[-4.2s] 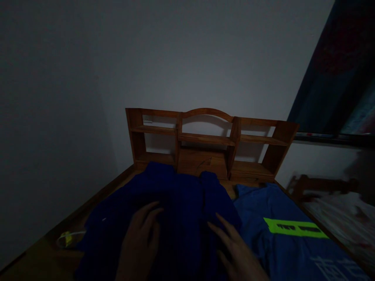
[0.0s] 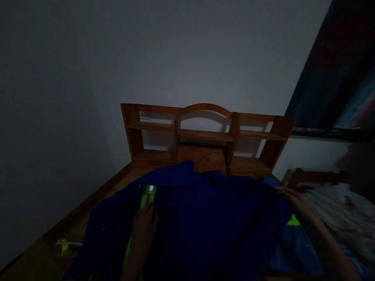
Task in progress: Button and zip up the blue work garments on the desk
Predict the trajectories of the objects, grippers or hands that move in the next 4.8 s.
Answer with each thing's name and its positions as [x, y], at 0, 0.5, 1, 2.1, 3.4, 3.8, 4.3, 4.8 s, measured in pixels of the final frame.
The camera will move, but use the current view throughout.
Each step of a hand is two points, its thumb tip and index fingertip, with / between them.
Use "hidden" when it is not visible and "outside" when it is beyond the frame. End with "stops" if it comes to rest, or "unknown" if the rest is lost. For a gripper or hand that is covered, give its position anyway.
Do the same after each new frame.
dark blue work jacket with reflective stripe: [185, 225] [183, 226] [185, 226] [188, 218] [189, 222] stops
left hand: [156, 212]/[158, 205] [154, 212]/[154, 204] [148, 211]/[151, 206] [150, 210]/[154, 206] stops
right hand: [276, 192]/[270, 193] [273, 194]/[269, 185] [226, 181]/[225, 179] [160, 205]/[158, 204] stops

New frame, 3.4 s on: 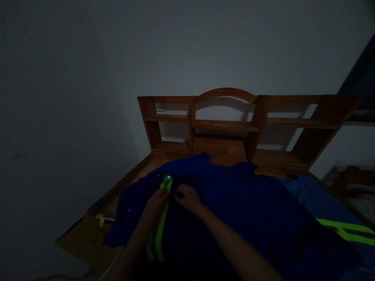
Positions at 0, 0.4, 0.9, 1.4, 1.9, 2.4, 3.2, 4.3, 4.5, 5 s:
left hand: [168, 198]/[172, 195] [169, 198]/[172, 194] [169, 200]/[172, 197] [169, 199]/[172, 195] [170, 198]/[174, 194] [171, 196]/[173, 192] [197, 199]/[201, 196] stops
right hand: [176, 197]/[176, 195] [176, 197]/[175, 195] [177, 197]/[175, 194] [177, 196]/[174, 194] [178, 196]/[175, 193] [189, 189]/[185, 186] [209, 193]/[205, 194] stops

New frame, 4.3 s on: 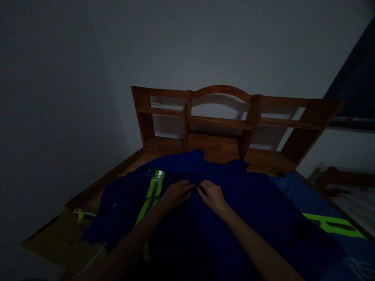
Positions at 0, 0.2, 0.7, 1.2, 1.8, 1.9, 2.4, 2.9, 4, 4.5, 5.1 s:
dark blue work jacket with reflective stripe: [195, 212] [195, 213] [195, 213] [195, 213] [195, 213] [195, 214] [198, 212] [199, 204] [199, 207] stops
left hand: [190, 193]/[195, 188] [190, 193]/[196, 188] [191, 191]/[195, 190] [191, 191]/[196, 188] [193, 192]/[193, 191] [192, 191]/[193, 191] [215, 196]/[218, 187] [220, 193]/[224, 190] [221, 188]/[224, 186] [221, 188]/[224, 185] [220, 190]/[223, 189]
right hand: [199, 188]/[200, 190] [199, 188]/[199, 189] [200, 187]/[199, 189] [201, 186]/[200, 188] [201, 187]/[197, 183] [204, 191]/[197, 181] [234, 197]/[226, 183] [229, 191]/[226, 189] stops

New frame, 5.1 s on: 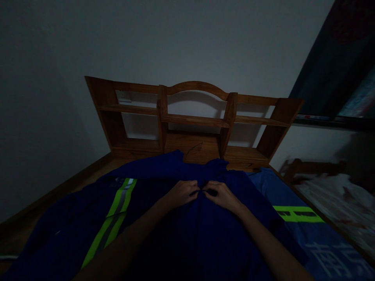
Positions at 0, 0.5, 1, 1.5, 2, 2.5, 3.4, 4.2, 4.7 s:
left hand: [198, 195]/[201, 192] [198, 194]/[201, 192] [198, 190]/[204, 189] [199, 191]/[204, 189] [198, 190]/[202, 188] [199, 190]/[204, 188] stops

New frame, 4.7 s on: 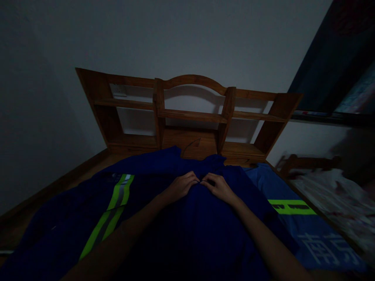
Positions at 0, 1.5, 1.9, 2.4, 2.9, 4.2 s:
left hand: [196, 182]/[202, 183] [199, 182]/[200, 182] [197, 180]/[197, 180] [222, 187]/[222, 180] [225, 184]/[228, 183] [225, 186]/[226, 185]
right hand: [203, 182]/[203, 184] [204, 181]/[203, 182] [210, 181]/[209, 178] [237, 170]/[235, 168] [233, 178]/[230, 176] [229, 182]/[228, 183]

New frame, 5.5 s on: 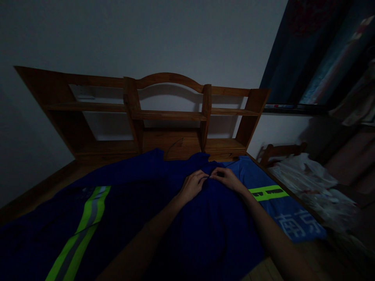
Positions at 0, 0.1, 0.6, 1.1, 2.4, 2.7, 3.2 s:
left hand: [206, 178]/[211, 177] [206, 178]/[211, 176] [207, 178]/[209, 178] [192, 167]/[194, 167] [210, 180]/[214, 178] stops
right hand: [212, 177]/[212, 177] [212, 176]/[212, 177] [212, 177]/[212, 177] [225, 164]/[223, 167] [219, 178]/[214, 173] [218, 181]/[213, 175] [217, 178]/[215, 177]

